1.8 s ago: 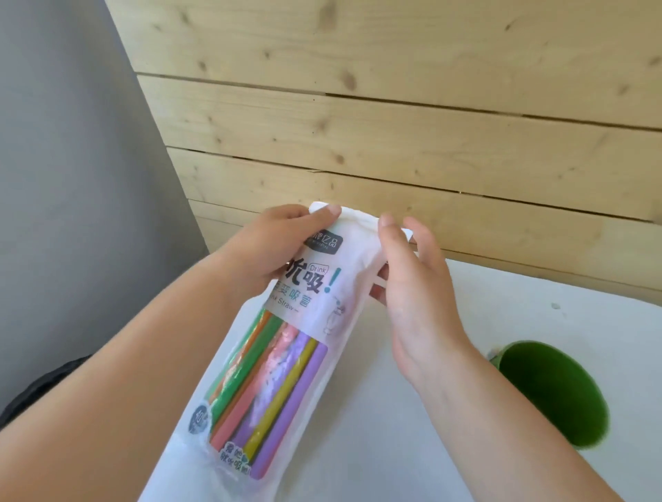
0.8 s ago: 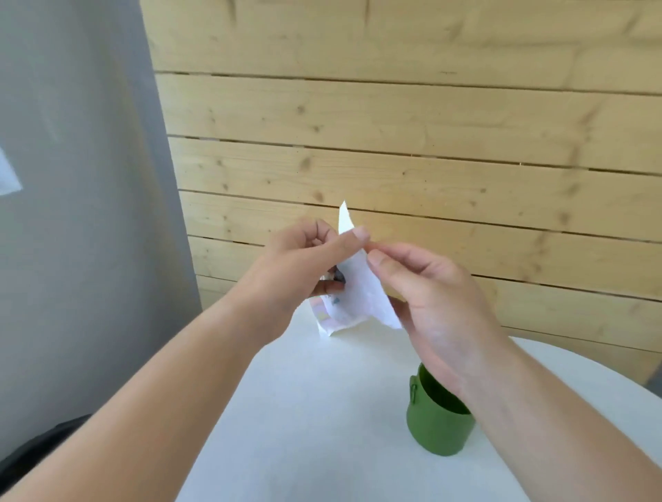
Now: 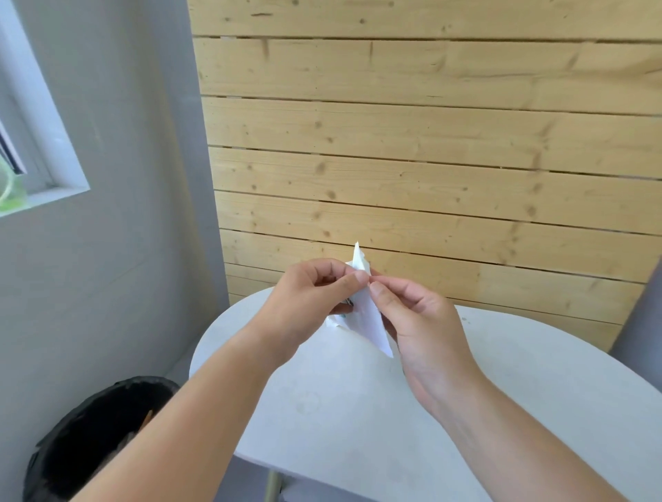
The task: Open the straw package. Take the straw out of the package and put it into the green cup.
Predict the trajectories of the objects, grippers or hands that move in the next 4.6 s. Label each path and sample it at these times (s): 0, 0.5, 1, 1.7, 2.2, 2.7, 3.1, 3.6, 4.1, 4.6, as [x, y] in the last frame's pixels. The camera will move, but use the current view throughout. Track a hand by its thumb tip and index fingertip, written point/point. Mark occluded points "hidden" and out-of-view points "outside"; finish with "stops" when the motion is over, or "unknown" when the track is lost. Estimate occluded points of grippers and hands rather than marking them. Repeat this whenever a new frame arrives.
white plastic straw package: [363, 307] [362, 307] [367, 315] [362, 306] [371, 303] [380, 269] [316, 272] [338, 214] [302, 235] [291, 273]
bunch of green and orange straws: hidden hidden hidden hidden hidden hidden hidden hidden [425, 313] [412, 298]
left hand: [360, 275]/[365, 290] [361, 274]/[363, 290] [375, 282]/[368, 300] [355, 282]/[350, 298] [354, 287]/[346, 298] [345, 266]/[380, 333] [297, 238]/[339, 248] [401, 236]/[389, 247] [375, 253]/[369, 247] [346, 259]/[342, 262]
right hand: [373, 286]/[363, 279] [374, 288]/[362, 280] [377, 286]/[362, 294] [403, 278]/[397, 287] [405, 282]/[406, 291] [419, 266]/[426, 274] [397, 294]/[384, 291] [441, 299]/[398, 291] [433, 292]/[406, 305] [428, 285]/[425, 300]

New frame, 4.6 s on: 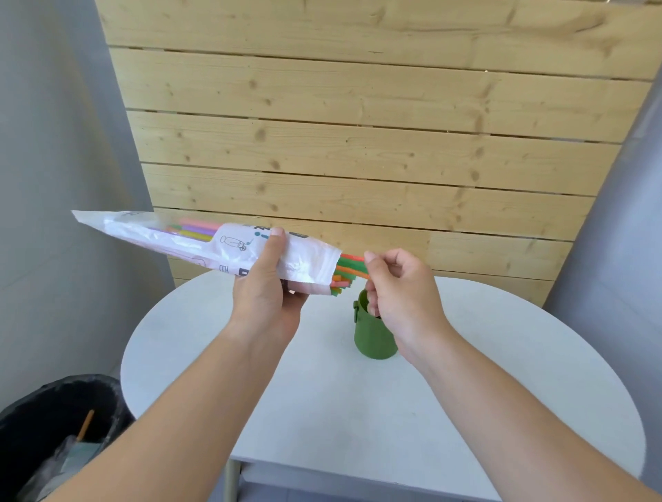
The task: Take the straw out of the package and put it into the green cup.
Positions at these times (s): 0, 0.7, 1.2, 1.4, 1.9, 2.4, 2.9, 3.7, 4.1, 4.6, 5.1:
white plastic straw package: [222, 248] [196, 262] [212, 261] [216, 259] [199, 260] [189, 262] [188, 262] [192, 264] [203, 265] [206, 266] [192, 268]
bunch of green and orange straws: [354, 266] [370, 257] [373, 268] [376, 269] [365, 265] [376, 255] [395, 251] [440, 259] [467, 257] [414, 264] [413, 272]
thick pink straw: hidden [346, 248] [357, 255] [357, 255] [351, 251] [359, 241] [356, 242] [339, 336] stops
left hand: [282, 229]/[282, 234] [258, 233]/[268, 241] [276, 234]/[285, 240] [278, 236]/[285, 242] [267, 239]/[270, 242] [258, 241]/[259, 241] [262, 247]/[259, 247] [262, 248]/[261, 246] [270, 250]/[272, 248] [269, 249]/[273, 251] [256, 252]/[260, 251]
right hand: [370, 252]/[367, 268] [408, 238]/[411, 252] [408, 242]/[403, 267] [405, 249]/[404, 268] [407, 243]/[406, 261] [432, 227]/[436, 249] [459, 220]/[461, 243] [503, 216]/[507, 239] [512, 208]/[528, 226] [419, 215]/[442, 230] [413, 218]/[436, 218]

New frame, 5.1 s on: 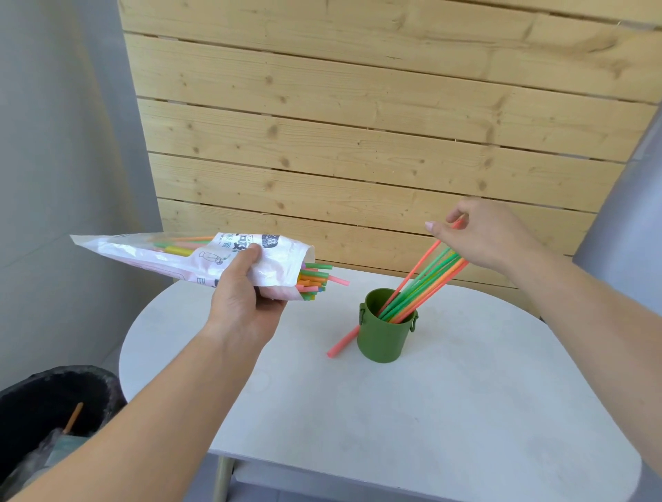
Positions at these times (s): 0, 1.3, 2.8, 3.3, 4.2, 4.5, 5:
white plastic straw package: [202, 261] [150, 267] [221, 269] [225, 248] [211, 257] [217, 260] [195, 265]
bunch of green and orange straws: [421, 277] [435, 268] stops
thick pink straw: [349, 337] [316, 358] [427, 291] [426, 313] stops
bunch of purple, green, blue and orange straws: hidden hidden hidden [347, 288] [349, 280] [351, 280] [377, 253]
left hand: [267, 249]/[271, 247] [216, 253]/[219, 251] [278, 259]/[287, 262] [296, 245]/[294, 239] [285, 247]/[282, 247] [290, 249]/[289, 248] [264, 249]/[273, 247]
right hand: [425, 223]/[446, 225] [293, 387]/[295, 362] [424, 264]/[437, 238] [357, 266]/[349, 290] [363, 270]/[359, 278] [361, 265]/[360, 277] [418, 230]/[422, 250]

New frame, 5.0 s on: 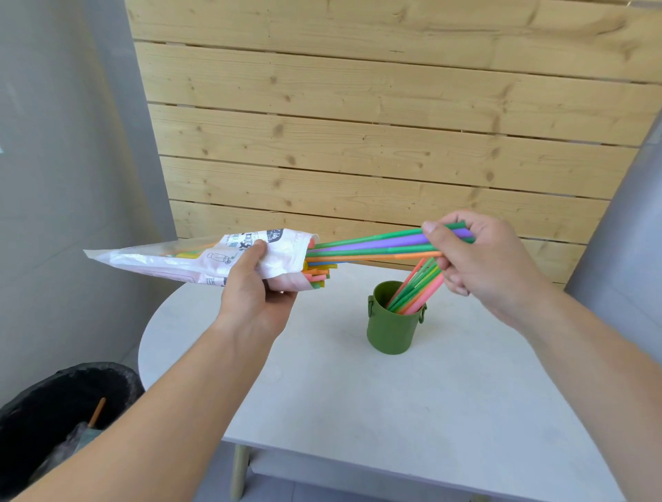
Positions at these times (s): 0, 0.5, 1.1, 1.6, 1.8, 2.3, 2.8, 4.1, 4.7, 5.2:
white plastic straw package: [207, 261] [200, 261] [218, 260] [218, 260] [219, 260] [223, 260] [220, 260] [213, 247] [210, 244] [220, 248]
bunch of purple, green, blue and orange straws: [383, 244] [445, 241] [488, 265] [497, 254] [498, 259] [488, 269] [466, 270] [428, 287] stops
bunch of pink, yellow and orange straws: hidden hidden hidden hidden hidden hidden hidden [329, 264] [352, 271] [359, 277]
left hand: [273, 244]/[281, 243] [268, 244]/[272, 246] [284, 246]/[293, 254] [284, 246]/[295, 253] [286, 247]/[294, 254] [289, 247]/[298, 253] [287, 251]/[291, 253] [283, 237]/[296, 240] [287, 235]/[281, 235] [296, 239]/[292, 241]
right hand: [422, 220]/[427, 239] [502, 206]/[508, 224] [522, 228]/[532, 245] [550, 208]/[548, 225] [544, 216]/[551, 233] [523, 227]/[537, 247] [483, 222]/[499, 236] [434, 193]/[427, 224] [374, 264]/[368, 276] [367, 253]/[367, 274]

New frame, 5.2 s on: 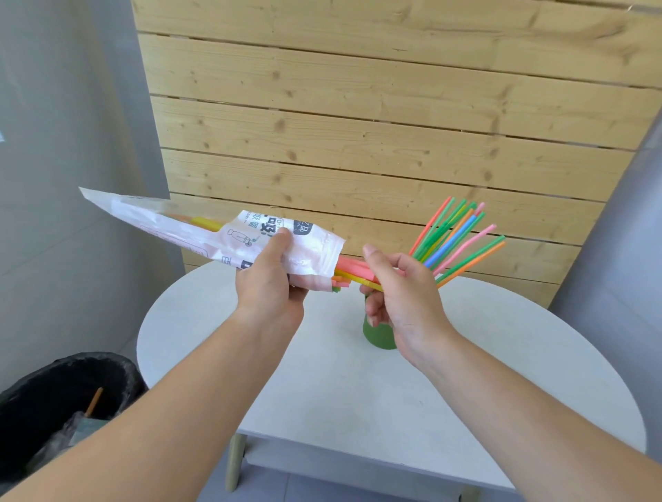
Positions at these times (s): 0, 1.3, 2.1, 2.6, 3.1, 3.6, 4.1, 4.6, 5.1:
white plastic straw package: [220, 239] [198, 246] [198, 252] [202, 252] [201, 249] [199, 248] [199, 249] [185, 252] [156, 256]
bunch of pink, yellow and orange straws: [357, 271] [376, 247] [454, 242] [469, 235] [450, 251] [431, 258] [428, 273] [437, 254] [437, 254]
thin pink straw: hidden hidden [372, 271] [372, 271] [372, 271] [372, 271] [372, 271] [372, 271] [332, 256]
bunch of yellow, green and orange straws: hidden [327, 261] [317, 262] [320, 263] [321, 264] [321, 262] [321, 263] [305, 261] [278, 270]
left hand: [296, 232]/[292, 235] [270, 234]/[268, 237] [268, 239]/[267, 246] [269, 239]/[266, 243] [272, 237]/[269, 241] [271, 237]/[271, 243] [270, 238]/[272, 244] [255, 239]/[255, 246] [224, 243]/[232, 251]
right hand: [365, 248]/[365, 268] [422, 233]/[427, 242] [502, 214]/[514, 229] [519, 203]/[530, 216] [481, 211]/[496, 218] [433, 226]/[455, 206] [440, 223]/[468, 194] [360, 221]/[371, 226] [337, 272]/[355, 268]

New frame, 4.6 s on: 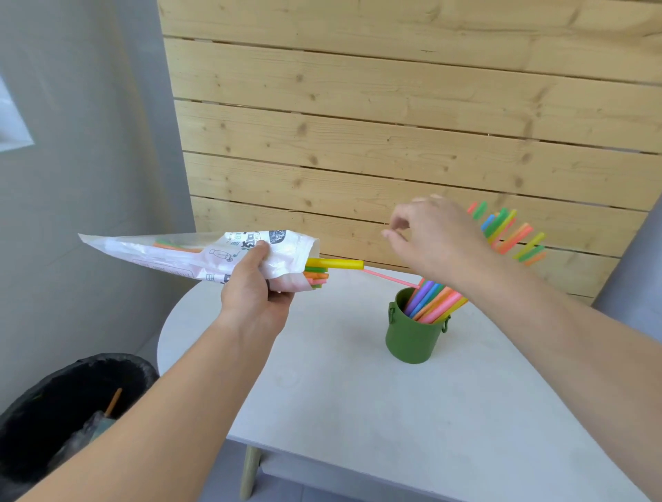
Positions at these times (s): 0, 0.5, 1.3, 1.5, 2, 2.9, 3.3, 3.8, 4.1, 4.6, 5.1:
white plastic straw package: [205, 258] [176, 261] [229, 253] [245, 254] [244, 257] [246, 221] [258, 261] [261, 269] [262, 270] [265, 270] [242, 270]
thin pink straw: [398, 281] [353, 264] [515, 196] [515, 236] [483, 249] stops
bunch of yellow, green and orange straws: [326, 269] [298, 277] [346, 279] [361, 282] [360, 288] [390, 300] [387, 291] [393, 281] [395, 282] [389, 285] [394, 271]
left hand: [276, 246]/[275, 252] [244, 249]/[251, 257] [293, 245]/[302, 253] [310, 247]/[319, 255] [311, 250]/[320, 257] [329, 233]/[317, 221] [323, 252]/[325, 256] [323, 258]/[326, 260] [325, 262]/[322, 262] [328, 265]/[327, 271] [305, 259]/[309, 266]
right hand: [385, 230]/[396, 234] [356, 279]/[374, 275] [472, 226]/[472, 245] [461, 250]/[461, 270] [431, 287]/[442, 314] [395, 285]/[383, 303] [403, 273]/[401, 302] [417, 256]/[411, 286] [419, 259]/[419, 290] [403, 263]/[403, 285] [432, 244]/[435, 268]

